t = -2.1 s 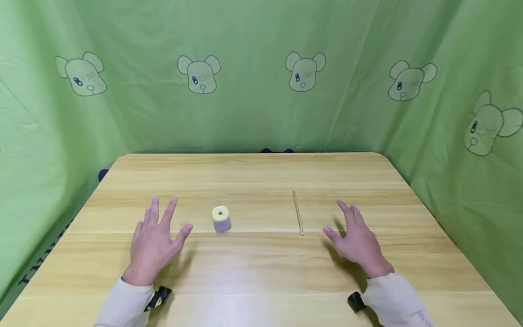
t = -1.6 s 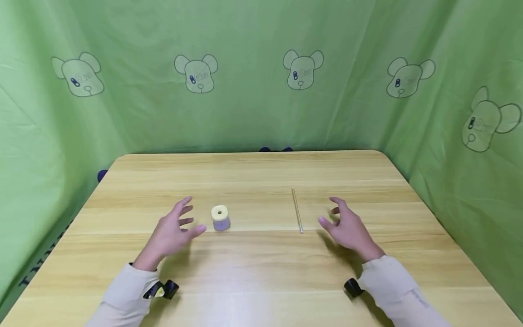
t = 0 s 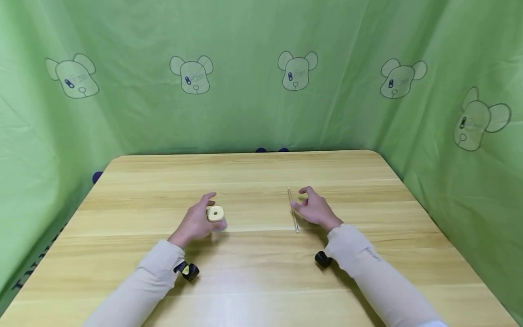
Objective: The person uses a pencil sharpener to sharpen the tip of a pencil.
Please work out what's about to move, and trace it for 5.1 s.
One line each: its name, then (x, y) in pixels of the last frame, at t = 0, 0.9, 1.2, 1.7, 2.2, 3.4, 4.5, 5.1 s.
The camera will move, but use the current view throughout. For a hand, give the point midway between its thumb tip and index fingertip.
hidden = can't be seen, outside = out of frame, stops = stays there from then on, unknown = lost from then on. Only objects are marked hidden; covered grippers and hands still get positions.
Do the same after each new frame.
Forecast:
purple and yellow pencil sharpener: (217, 218) (218, 218) (218, 218) (217, 218) (218, 218) (216, 214) (220, 209) (226, 206)
wooden pencil: (293, 211) (293, 211) (293, 210) (293, 211) (293, 209) (296, 210) (292, 198) (288, 200)
right hand: (308, 196) (302, 203) (302, 205) (302, 205) (305, 206) (310, 206) (307, 199) (301, 200)

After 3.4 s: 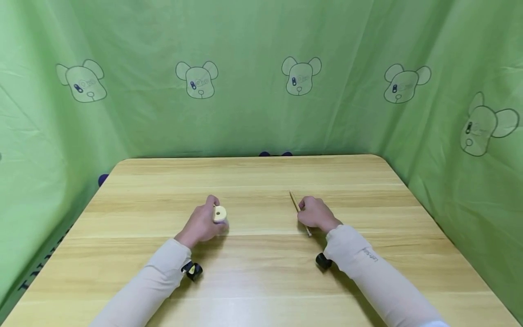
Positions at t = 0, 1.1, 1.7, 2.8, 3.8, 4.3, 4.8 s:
purple and yellow pencil sharpener: (220, 217) (223, 212) (230, 209) (236, 208) (241, 211) (242, 213) (244, 215)
wooden pencil: (300, 213) (296, 202) (291, 203) (284, 207) (277, 211) stops
left hand: (237, 216) (240, 214) (245, 210) (252, 210) (259, 213) stops
right hand: (313, 210) (311, 203) (305, 204) (297, 208) (291, 212) stops

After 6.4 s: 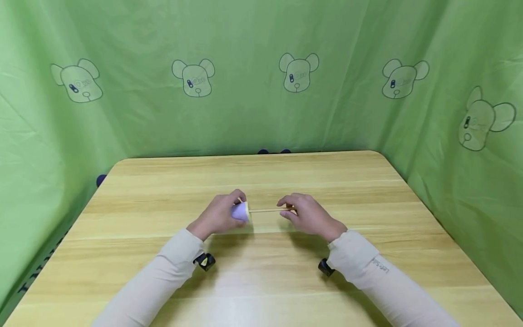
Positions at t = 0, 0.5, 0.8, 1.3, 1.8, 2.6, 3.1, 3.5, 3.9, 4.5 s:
left hand: (258, 213) (259, 213) (260, 212) (262, 212) (263, 210) (266, 203) (264, 202) (266, 204) (267, 206) (272, 208)
right hand: (292, 209) (295, 209) (296, 208) (295, 208) (294, 208) (297, 199) stops

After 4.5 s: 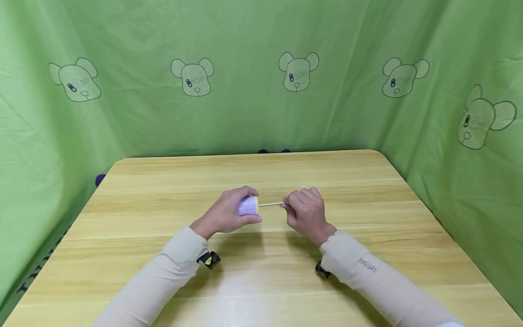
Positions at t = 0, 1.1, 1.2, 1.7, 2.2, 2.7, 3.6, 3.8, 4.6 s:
wooden pencil: (281, 203) (278, 204) (278, 204) (280, 205) (281, 205) (277, 202) (276, 194) (276, 195) (279, 201)
right hand: (296, 201) (292, 205) (292, 206) (295, 206) (294, 206) (285, 206) (282, 191) (281, 193) (288, 200)

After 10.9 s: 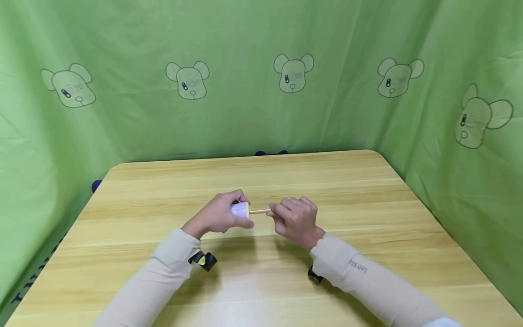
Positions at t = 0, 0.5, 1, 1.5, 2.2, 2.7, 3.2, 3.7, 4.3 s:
wooden pencil: (271, 211) (271, 210) (272, 211) (269, 203) (272, 208) (269, 207) (272, 210) (272, 200) (274, 198)
left hand: (263, 217) (263, 215) (263, 216) (260, 210) (263, 214) (259, 212) (262, 210) (262, 205) (265, 204)
right hand: (281, 206) (280, 212) (280, 212) (281, 201) (285, 205) (279, 206) (285, 209) (281, 200) (283, 195)

